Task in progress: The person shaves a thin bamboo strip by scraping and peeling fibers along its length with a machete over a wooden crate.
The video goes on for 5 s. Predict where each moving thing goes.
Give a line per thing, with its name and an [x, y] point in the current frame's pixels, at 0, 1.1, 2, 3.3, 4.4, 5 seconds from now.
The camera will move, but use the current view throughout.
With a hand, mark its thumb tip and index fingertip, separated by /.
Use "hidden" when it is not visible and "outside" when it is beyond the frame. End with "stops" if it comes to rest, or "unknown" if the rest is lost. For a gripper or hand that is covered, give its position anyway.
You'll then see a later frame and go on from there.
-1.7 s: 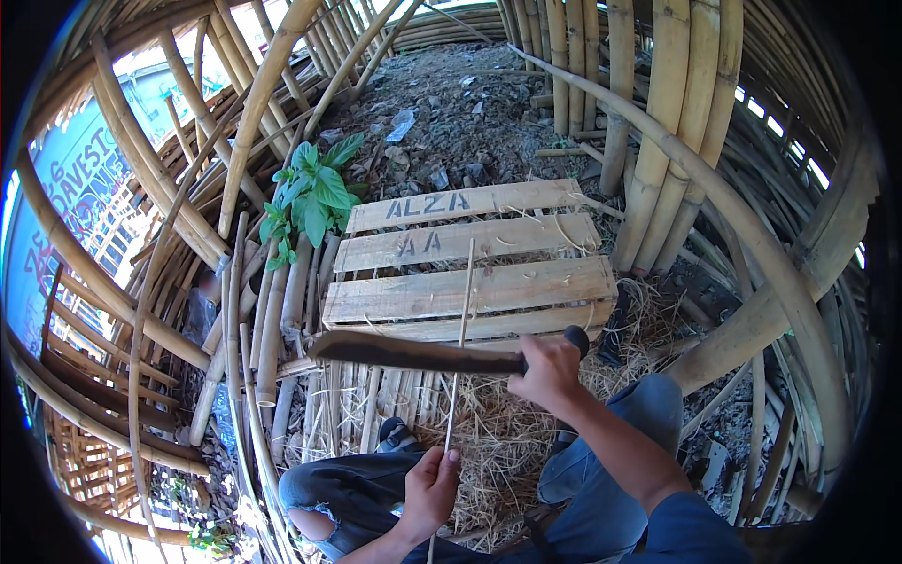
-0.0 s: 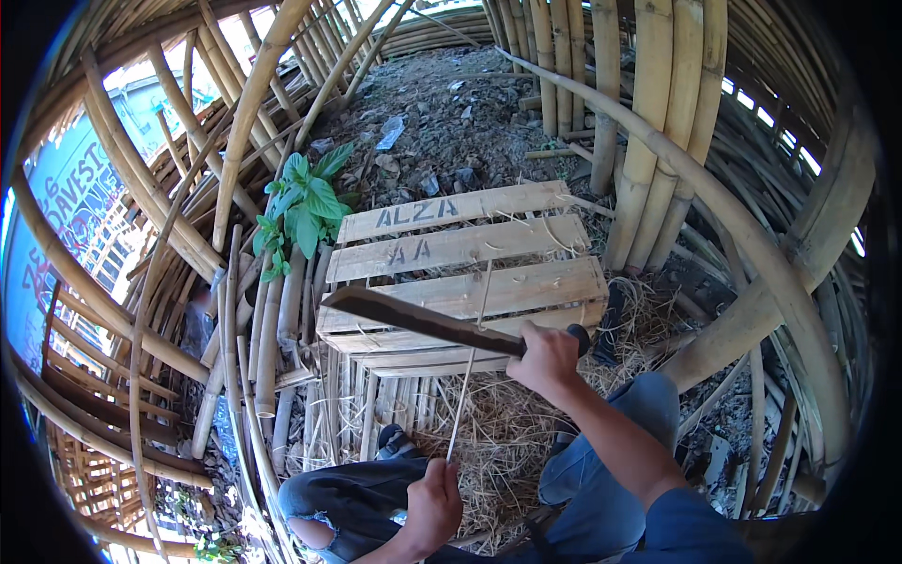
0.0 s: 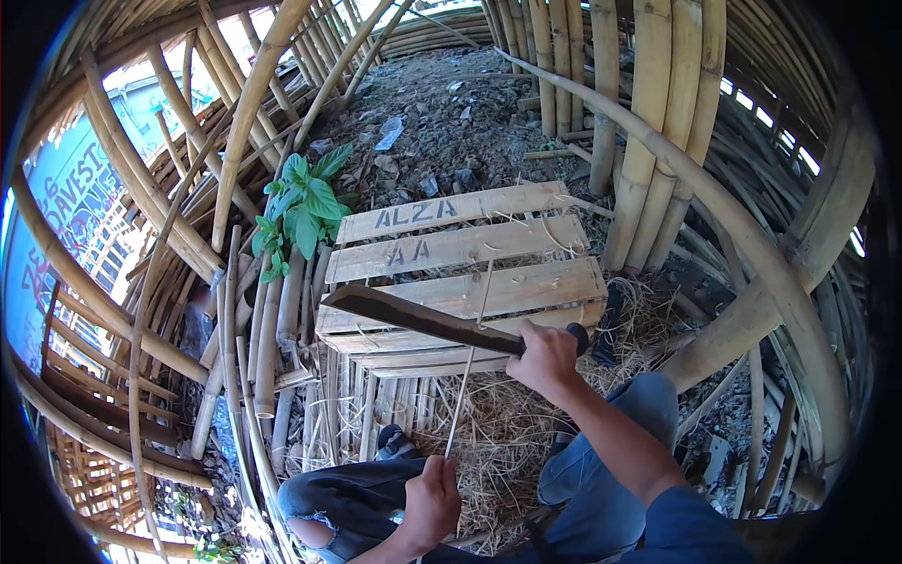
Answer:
machete with dark blade: [445, 327] [482, 272] [433, 356] [448, 319] [510, 240] [463, 294]
thin bamboo strip: [462, 392] [476, 396] [452, 404] [471, 403] [495, 392] [486, 386]
left hand: [453, 465]/[447, 477] [456, 475]/[453, 485] [442, 449]/[464, 455] [456, 466]/[463, 485] [464, 476]/[471, 488] [463, 473]/[465, 481]
right hand: [508, 361]/[520, 350] [538, 330]/[545, 319] [512, 376]/[518, 368] [518, 355]/[526, 346] [557, 309]/[562, 305] [535, 339]/[543, 330]

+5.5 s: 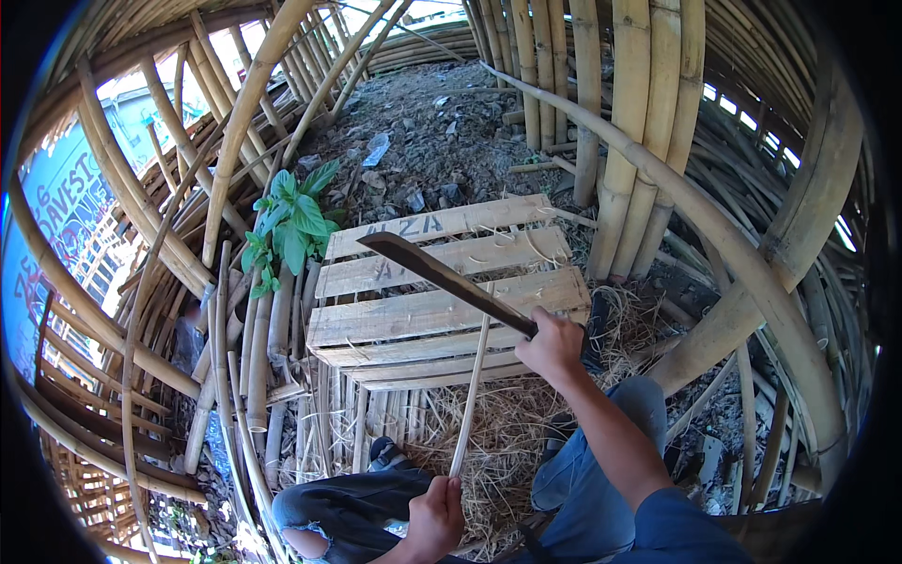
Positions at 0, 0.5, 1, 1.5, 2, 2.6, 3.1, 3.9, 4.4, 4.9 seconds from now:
machete with dark blade: [465, 289] [461, 306] [480, 270] [446, 321] [457, 302] [494, 262] [456, 308] [461, 295] [480, 279] [471, 292]
left hand: [454, 482]/[455, 489] [454, 483]/[454, 491] [455, 482]/[455, 489] [448, 474]/[463, 472] [446, 481]/[446, 475] [455, 488]/[449, 479] [449, 477]/[456, 481] [450, 482]/[448, 486] [447, 483]/[449, 486] [448, 468]/[464, 475]
right hand: [527, 339]/[532, 328] [531, 338]/[535, 333] [538, 332]/[544, 325] [519, 362]/[528, 348] [517, 350]/[527, 337] [540, 323]/[546, 316] [527, 355]/[536, 343] [526, 349]/[531, 340] [535, 333]/[540, 323] [527, 349]/[533, 344]

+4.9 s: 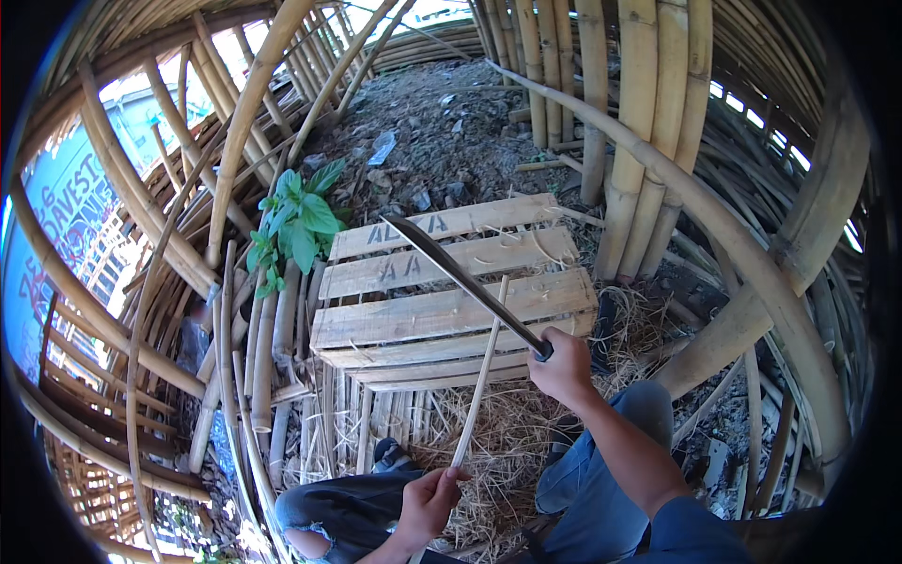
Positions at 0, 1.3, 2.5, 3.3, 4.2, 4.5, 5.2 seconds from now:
machete with dark blade: [478, 292] [579, 244] [400, 427] [436, 384] [498, 301] [482, 304] [421, 415]
thin bamboo strip: [476, 400] [514, 426] [446, 396] [443, 403] [456, 409] [444, 407] [463, 394]
left hand: [452, 471]/[468, 477] [475, 490]/[486, 507] [437, 441]/[453, 465] [431, 457]/[444, 482] [406, 545]/[416, 555] [407, 531]/[415, 552] [432, 497]/[446, 526]
right hand: [534, 351]/[540, 345] [558, 304]/[571, 319] [477, 407]/[487, 416] [514, 377]/[518, 384] [564, 332]/[566, 342] [550, 347]/[547, 358] [502, 396]/[513, 408]

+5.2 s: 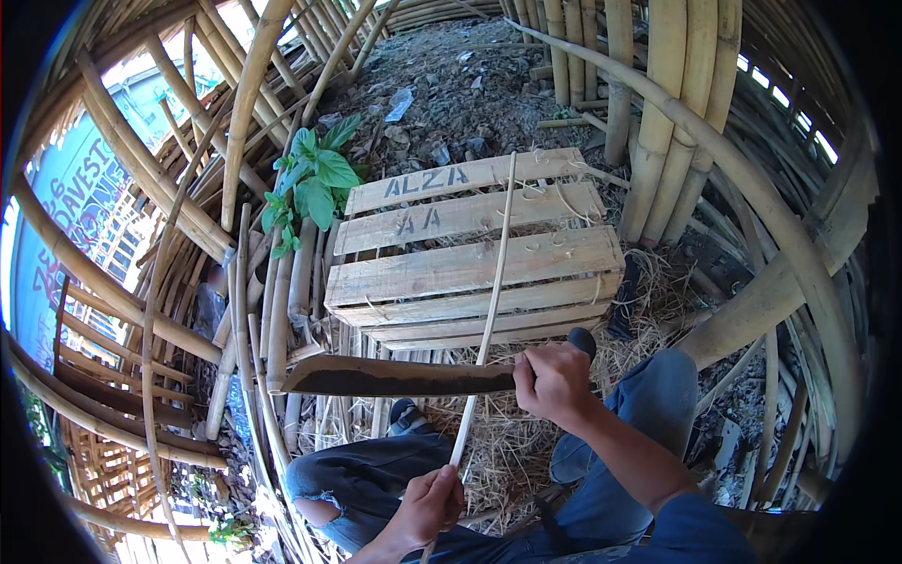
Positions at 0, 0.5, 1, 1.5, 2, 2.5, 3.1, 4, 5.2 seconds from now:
machete with dark blade: [437, 378] [460, 323] [447, 343] [472, 312] [560, 219] [432, 339] [440, 351] [421, 404] [438, 392]
thin bamboo strip: [482, 355] [482, 361] [483, 373] [492, 380] [450, 372] [472, 344] [490, 344] [476, 345] [474, 342]
left hand: [446, 465]/[459, 496] [428, 500]/[443, 525] [447, 497]/[452, 524] [432, 559]/[431, 560] [423, 538]/[424, 553] [457, 403]/[474, 434] [469, 426]/[480, 462] [460, 424]/[478, 459] [453, 433]/[469, 466]
right hand: [523, 359]/[534, 372] [551, 323]/[555, 334] [541, 340]/[543, 348] [564, 308]/[566, 318] [592, 281]/[580, 311] [519, 364]/[520, 383] [527, 352]/[536, 365] [510, 378]/[520, 387] [521, 361]/[531, 368]

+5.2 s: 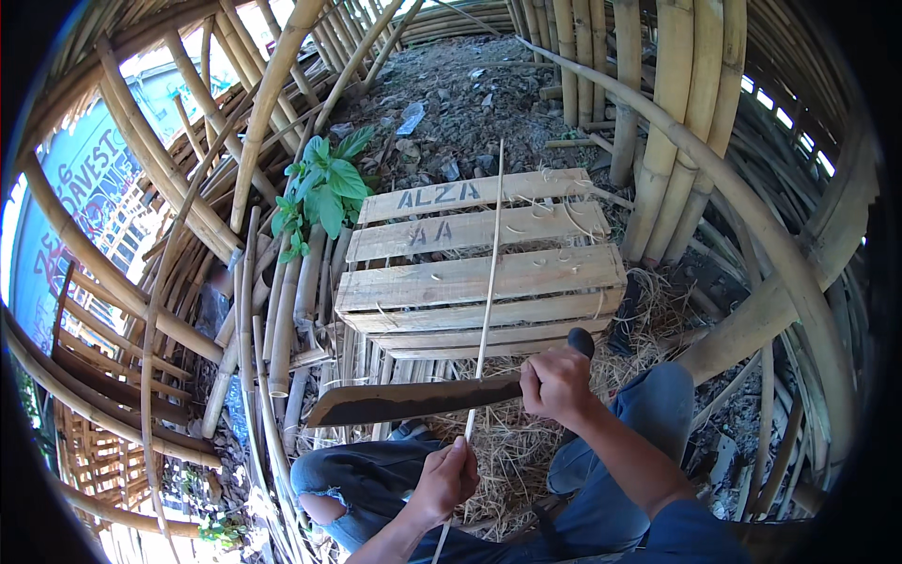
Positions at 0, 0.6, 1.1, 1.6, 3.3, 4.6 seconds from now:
machete with dark blade: [445, 396] [475, 332] [462, 362] [478, 334] [572, 253] [451, 321]
thin bamboo strip: [482, 350] [479, 359] [484, 349] [487, 364] [480, 384] [463, 391]
left hand: [458, 437]/[473, 470] [456, 448]/[469, 480] [455, 469]/[468, 499] [444, 505]/[450, 526] [415, 544]/[423, 557] [460, 427]/[479, 443]
right hand: [527, 369]/[535, 377] [555, 337]/[561, 348] [546, 349]/[554, 358] [556, 338]/[561, 347] [606, 299]/[603, 316] [515, 382]/[517, 393]

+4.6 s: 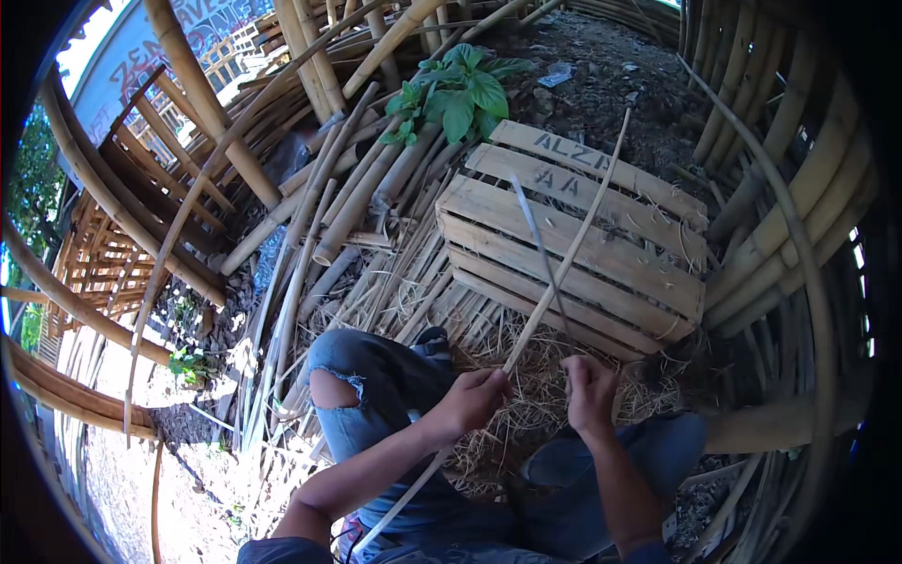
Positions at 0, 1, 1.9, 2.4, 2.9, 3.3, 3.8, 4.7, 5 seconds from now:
machete with dark blade: [547, 268] [488, 359] [566, 307] [542, 315] [518, 331] [519, 330] [532, 316] [580, 276] [524, 323]
thin bamboo strip: [524, 338] [549, 338] [542, 332] [548, 319] [559, 319] [558, 320] [560, 311] [559, 330] [558, 325]
left hand: [503, 370]/[511, 394] [502, 397]/[493, 426] [464, 435]/[455, 466] [473, 432]/[465, 464] [470, 442]/[467, 464] [470, 447]/[464, 469] [461, 452]/[460, 472] [440, 481]/[438, 492] [438, 477]/[434, 481]
right hand: [577, 354]/[567, 366] [530, 391]/[570, 381] [598, 346]/[624, 355] [574, 358]/[603, 371] [558, 375]/[588, 382] [558, 371]/[588, 378] [566, 361]/[595, 371] [589, 339]/[613, 354] [571, 367]/[596, 374]

